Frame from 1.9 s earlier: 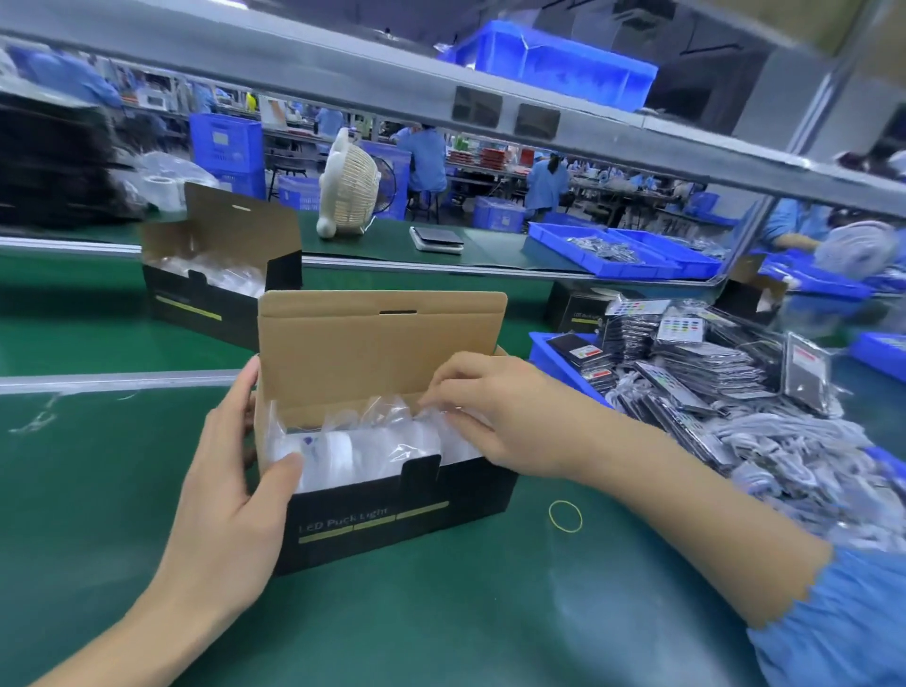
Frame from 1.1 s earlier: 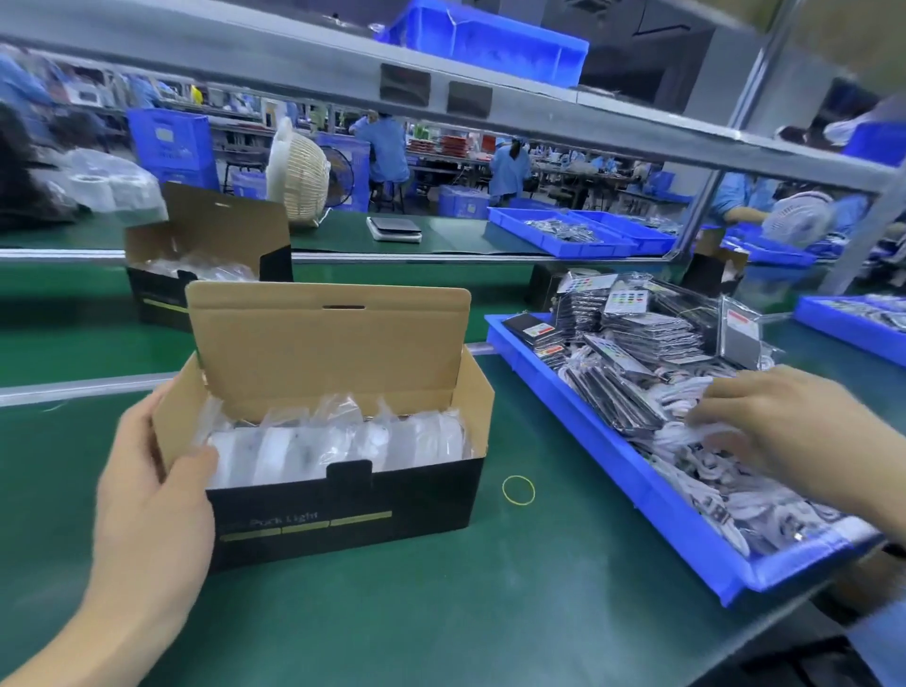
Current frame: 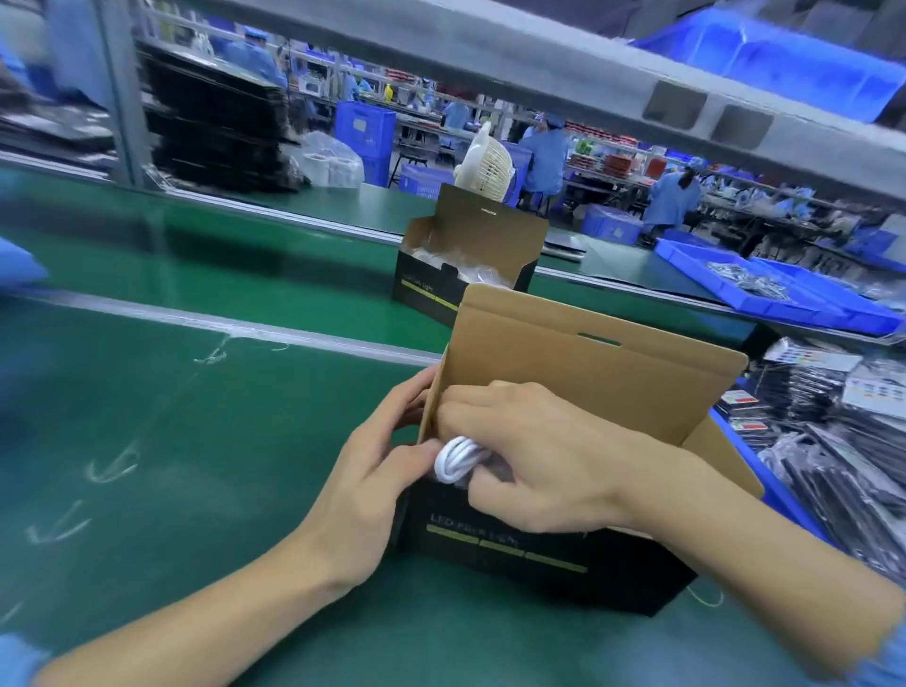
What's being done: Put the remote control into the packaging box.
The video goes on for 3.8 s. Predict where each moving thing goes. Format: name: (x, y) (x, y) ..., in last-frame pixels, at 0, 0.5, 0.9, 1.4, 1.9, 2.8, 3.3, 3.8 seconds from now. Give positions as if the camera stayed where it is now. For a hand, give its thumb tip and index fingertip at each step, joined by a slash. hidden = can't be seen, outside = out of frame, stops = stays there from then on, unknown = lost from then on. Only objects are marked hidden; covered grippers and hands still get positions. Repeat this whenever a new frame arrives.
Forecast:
black cardboard puck light box: (566, 489) (580, 501) (573, 499) (581, 499) (586, 493) (601, 506) (567, 502) (572, 520)
coiled white power cable: (462, 459) (475, 463) (474, 394) (467, 447) (472, 468) hidden hidden hidden
left hand: (439, 452)/(452, 378) (449, 452)/(465, 379) (444, 473)/(464, 383) (446, 472)/(463, 385) (457, 473)/(468, 372) (498, 495)/(509, 463) (476, 454)/(507, 362) (508, 484)/(478, 430)
right hand: (470, 465)/(478, 461) (474, 474)/(463, 471) (477, 409)/(462, 378) (482, 433)/(461, 433) (469, 476)/(460, 502) (732, 561)/(786, 454) (678, 527)/(647, 490) (707, 495)/(745, 458)

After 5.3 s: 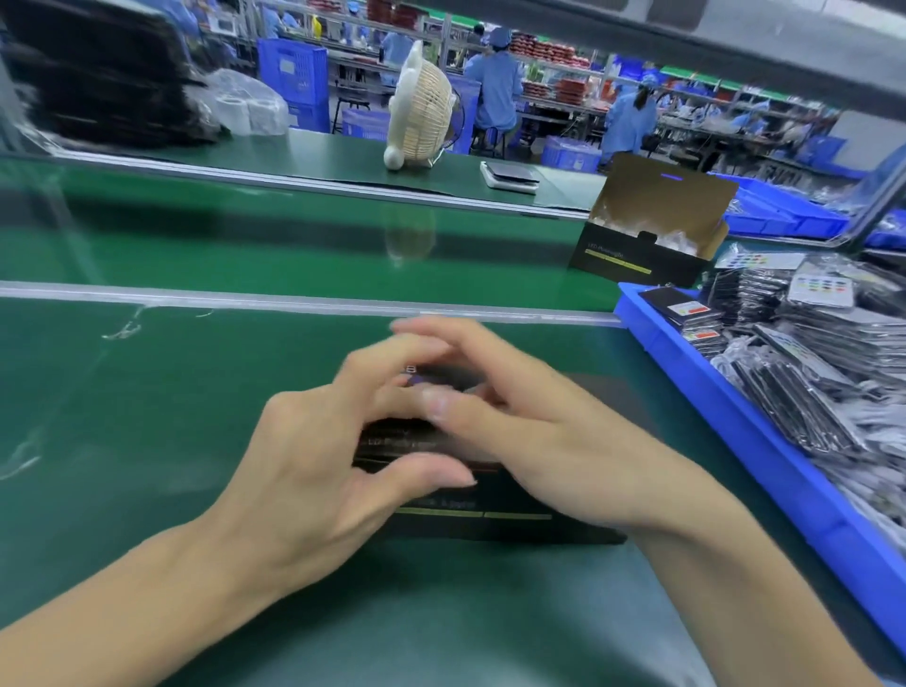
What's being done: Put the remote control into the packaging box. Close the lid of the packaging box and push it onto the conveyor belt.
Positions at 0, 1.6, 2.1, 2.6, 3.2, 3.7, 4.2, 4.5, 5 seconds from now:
black cardboard puck light box: (488, 467) (495, 445) (490, 438) (474, 419) (459, 410) (667, 208) stops
right hand: (418, 393)/(388, 334) (508, 410)/(507, 367) unknown

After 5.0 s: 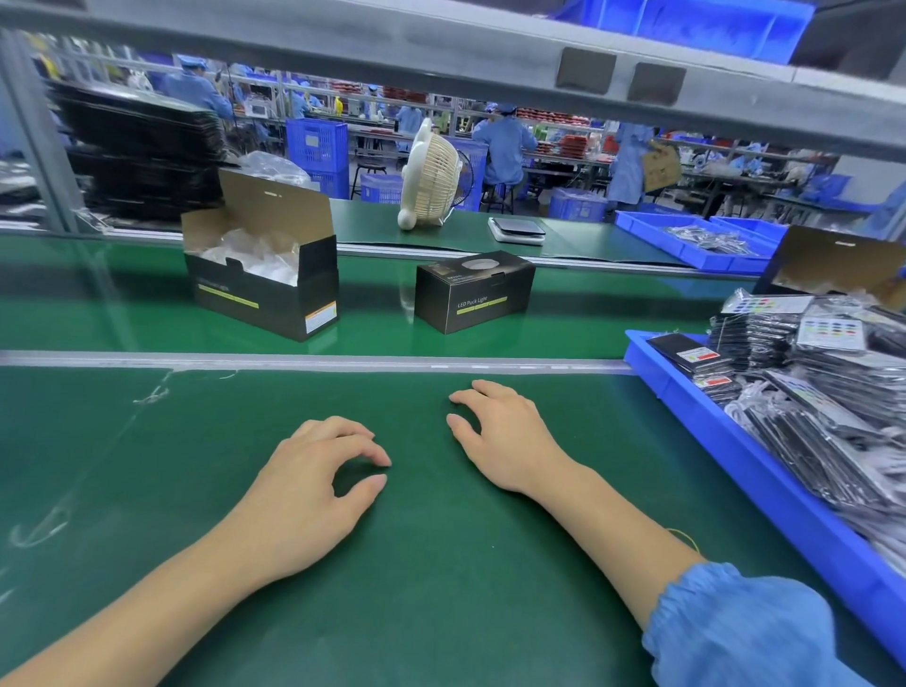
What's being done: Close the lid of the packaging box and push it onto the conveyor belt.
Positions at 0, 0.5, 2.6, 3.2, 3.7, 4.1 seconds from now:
black cardboard puck light box: (262, 269) (262, 269) (463, 449) (522, 416) (511, 417) (500, 403)
bagged black remote controls: hidden hidden (691, 351) (678, 341) (701, 354) (738, 214)
left hand: (382, 471)/(395, 464) (375, 502)/(372, 490) (376, 496)/(317, 361) (416, 515)/(349, 337) (417, 498)/(345, 331) (422, 496)/(352, 324)
right hand: (452, 414)/(452, 393) (465, 414)/(493, 419) (699, 380)/(696, 329) (694, 349)/(696, 327) (717, 362)/(720, 357) (758, 221)/(759, 193)

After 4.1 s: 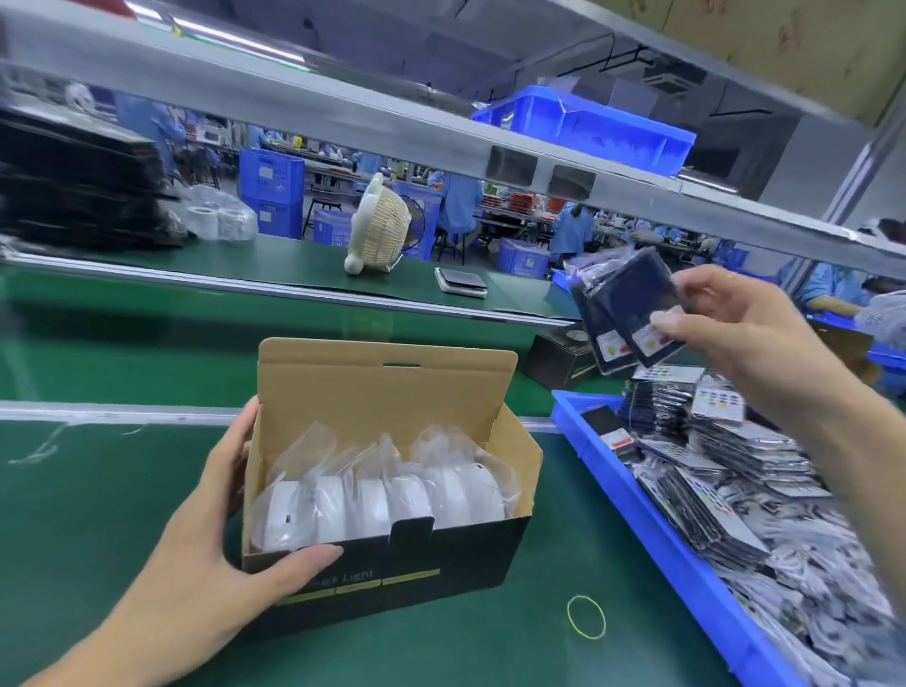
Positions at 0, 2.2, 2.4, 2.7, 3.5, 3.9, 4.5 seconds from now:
black cardboard puck light box: (389, 510) (380, 504) (381, 510) (367, 505) (357, 499) (363, 502) (368, 496)
bagged black remote controls: (630, 309) (347, 443) stops
coiled white power cable: hidden (831, 500) (729, 398) (314, 439) (300, 458) (309, 469) (275, 480)
left hand: (329, 579)/(271, 395) (315, 555)/(257, 401) (323, 564)/(266, 399) (338, 581)/(254, 407) (326, 570)/(254, 399) (330, 569)/(266, 399) (323, 555)/(265, 404)
right hand: (644, 318)/(645, 294) (837, 485)/(836, 487) (726, 401)/(720, 396) (324, 432)/(313, 430) (256, 521)/(266, 452) (286, 497)/(277, 454) (245, 545)/(276, 563)

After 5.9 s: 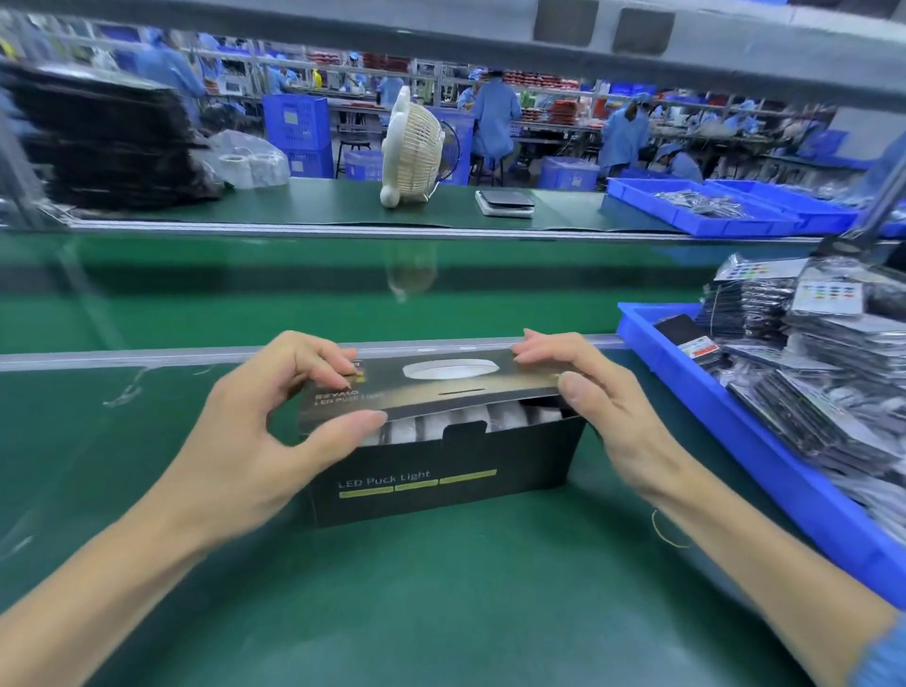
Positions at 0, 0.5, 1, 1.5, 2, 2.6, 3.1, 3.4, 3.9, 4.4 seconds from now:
black cardboard puck light box: (446, 432) (437, 434) (407, 443) (405, 443) (410, 447) (409, 443) (401, 396) (450, 245) stops
left hand: (372, 415)/(347, 390) (365, 432)/(383, 390) (381, 437)/(380, 416) (378, 430)/(379, 418) (378, 435)/(378, 422) (421, 474)/(405, 406) (274, 363)/(305, 363) (317, 410)/(331, 403) (356, 454)/(378, 459) (357, 458)/(378, 458)
right hand: (551, 371)/(514, 366) (531, 418)/(501, 379) (449, 430)/(459, 416) (453, 433)/(465, 430) (434, 445)/(403, 369) (427, 453)/(417, 378) (436, 403)/(429, 347) (415, 433)/(398, 431) (409, 431)/(391, 426) (410, 433)/(392, 426)

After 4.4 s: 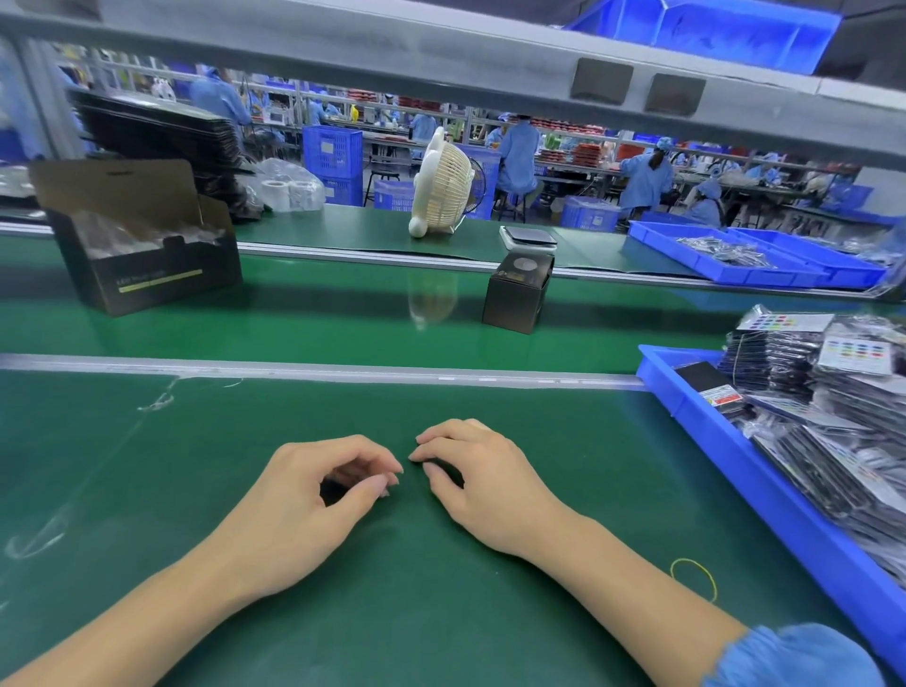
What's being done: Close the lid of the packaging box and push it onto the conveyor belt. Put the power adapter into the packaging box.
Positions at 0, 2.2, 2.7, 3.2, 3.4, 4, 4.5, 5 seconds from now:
black cardboard puck light box: (144, 246) (144, 246) (144, 246) (144, 246) (144, 246) (353, 260) (405, 382) (461, 453)

